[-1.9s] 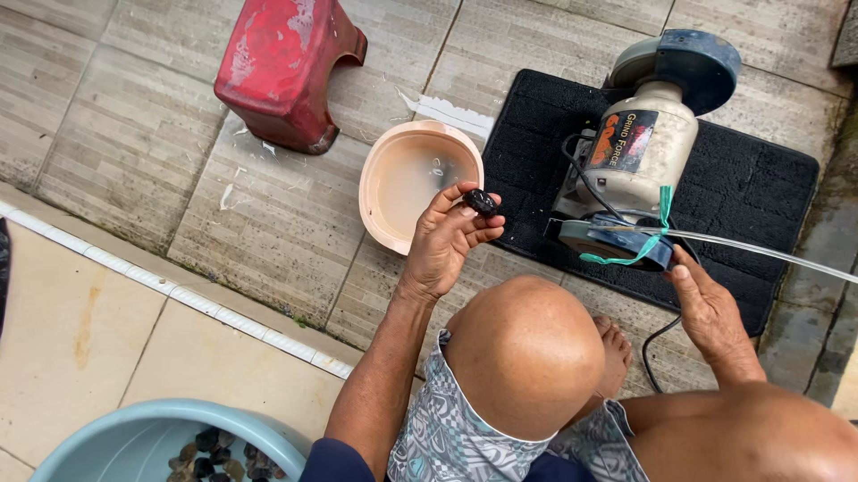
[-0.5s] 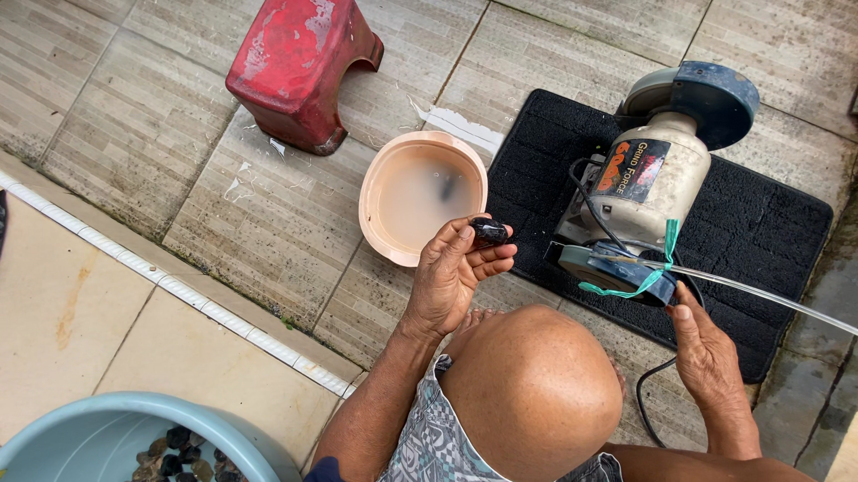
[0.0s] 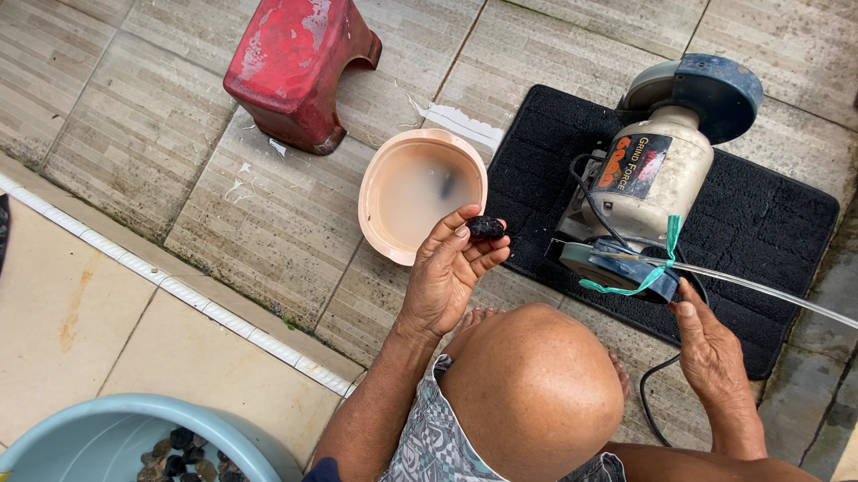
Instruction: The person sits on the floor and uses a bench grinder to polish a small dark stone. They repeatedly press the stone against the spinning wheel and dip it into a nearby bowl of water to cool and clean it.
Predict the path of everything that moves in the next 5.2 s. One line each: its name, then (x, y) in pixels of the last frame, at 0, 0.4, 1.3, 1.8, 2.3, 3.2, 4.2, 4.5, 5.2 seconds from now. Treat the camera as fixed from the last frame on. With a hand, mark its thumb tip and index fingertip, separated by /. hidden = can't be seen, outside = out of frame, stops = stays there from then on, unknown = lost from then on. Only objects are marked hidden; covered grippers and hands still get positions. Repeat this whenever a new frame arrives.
small dark glossy stone: (485, 228) (487, 227) (475, 216) (475, 197) (470, 148) (477, 107) (495, 93) (503, 101) (510, 183)
left hand: (469, 233)/(478, 210) (470, 234)/(481, 213) (463, 238)/(459, 196) (469, 222)/(462, 169) (467, 181)/(452, 121) (453, 127)/(452, 91) (470, 115)/(467, 76) (469, 112)/(489, 65) (496, 190)/(508, 160)

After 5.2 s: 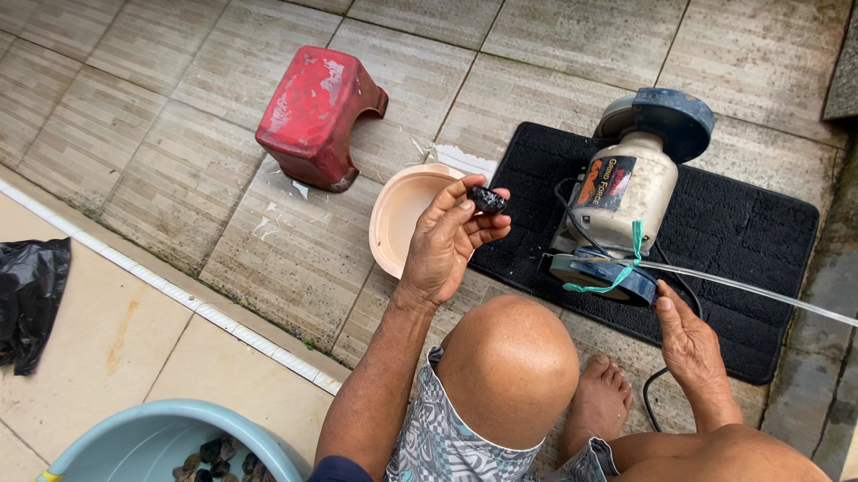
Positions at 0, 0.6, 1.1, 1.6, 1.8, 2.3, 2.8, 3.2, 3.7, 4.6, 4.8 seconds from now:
small dark glossy stone: (485, 199) (493, 248) (498, 249) (506, 254) (513, 255) (518, 260) (531, 252) (541, 263) (524, 263) (531, 254) (531, 256)
left hand: (473, 206)/(483, 182) (479, 248)/(497, 234) (490, 254)/(498, 232) (499, 260)/(510, 240) (507, 261)/(516, 238) (511, 266)/(519, 242) (526, 259)/(530, 237) (536, 272)/(543, 250) (526, 278)/(529, 250) (520, 251)/(534, 241) (526, 260)/(534, 239)

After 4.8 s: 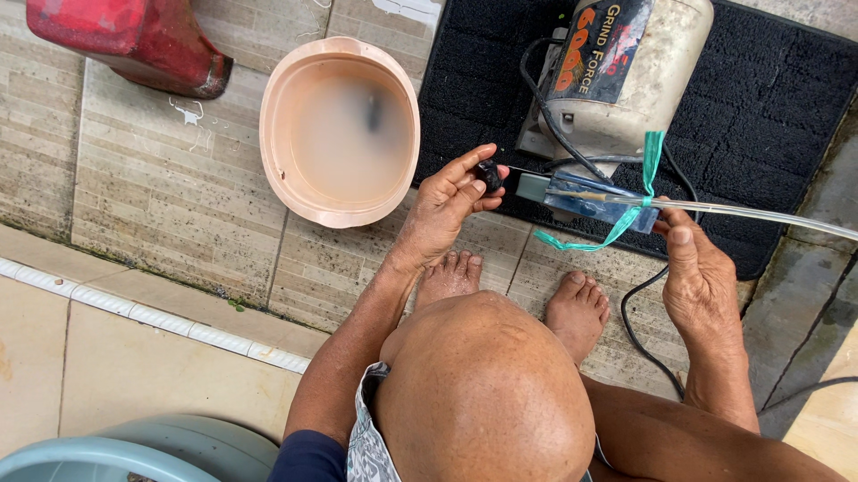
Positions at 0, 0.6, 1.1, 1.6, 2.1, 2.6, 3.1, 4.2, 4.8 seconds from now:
small dark glossy stone: (489, 175) (504, 174) (507, 175) stops
left hand: (483, 183)/(492, 149) (502, 185)/(506, 153) (503, 188)/(511, 157) stops

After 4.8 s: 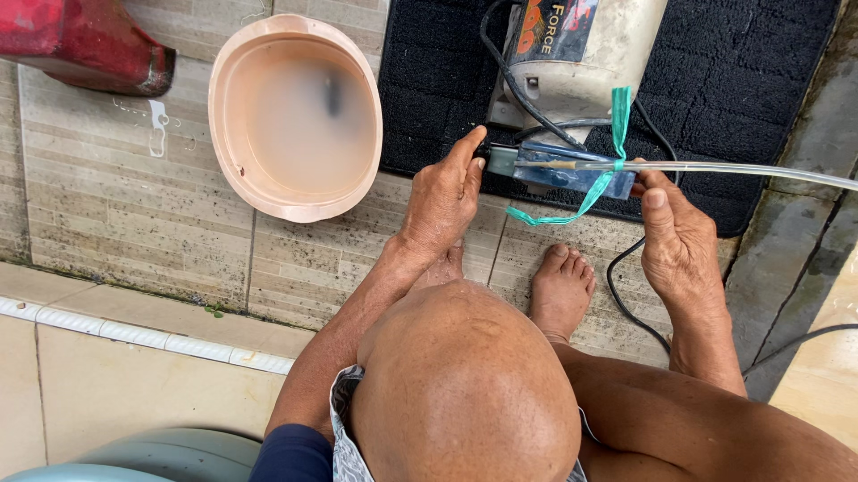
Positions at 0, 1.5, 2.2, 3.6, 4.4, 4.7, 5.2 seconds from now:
small dark glossy stone: (483, 151) (484, 151) (456, 160) (416, 243) (419, 245) (359, 209) (299, 137)
left hand: (479, 164)/(480, 128) (479, 162)/(482, 127) (448, 166)/(451, 127) (389, 216)/(401, 203) (419, 256)/(424, 231) (376, 227)/(379, 192) (318, 142)/(304, 117)

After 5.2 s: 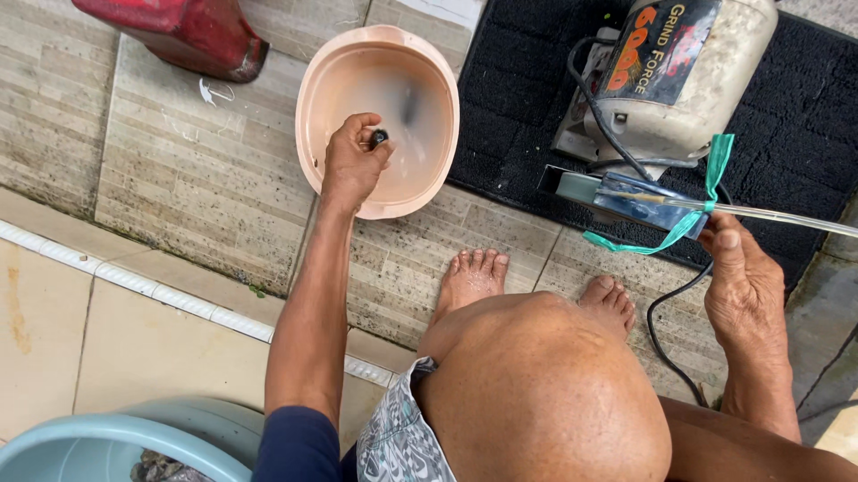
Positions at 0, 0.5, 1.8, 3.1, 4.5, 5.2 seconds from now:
small dark glossy stone: (378, 138) (486, 155) (550, 167) (557, 166) stops
left hand: (392, 145)/(383, 120) (479, 162)/(486, 127) (546, 184)/(547, 150) (552, 181)/(553, 146) stops

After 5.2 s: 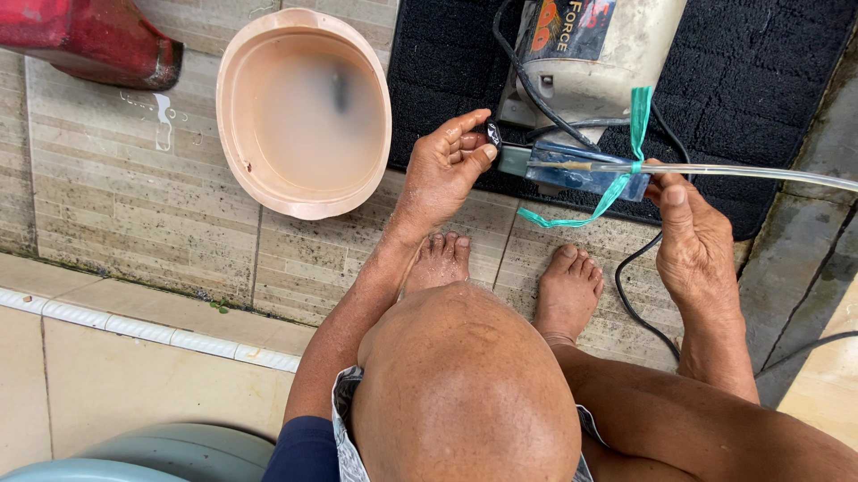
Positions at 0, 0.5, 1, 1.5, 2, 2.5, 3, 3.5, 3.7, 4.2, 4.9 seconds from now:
small dark glossy stone: (493, 135) (495, 136) (495, 136) (495, 136) (496, 138) (498, 137) (353, 113) (322, 111) (406, 136) (480, 132) (493, 138)
left hand: (493, 151)/(488, 115) (495, 154)/(491, 116) (494, 154)/(490, 118) (494, 154)/(491, 117) (494, 153)/(492, 118) (495, 154)/(492, 117) (376, 127)/(360, 92) (347, 119)/(328, 92) (402, 153)/(406, 106) (485, 147)/(481, 104) (495, 153)/(496, 117)

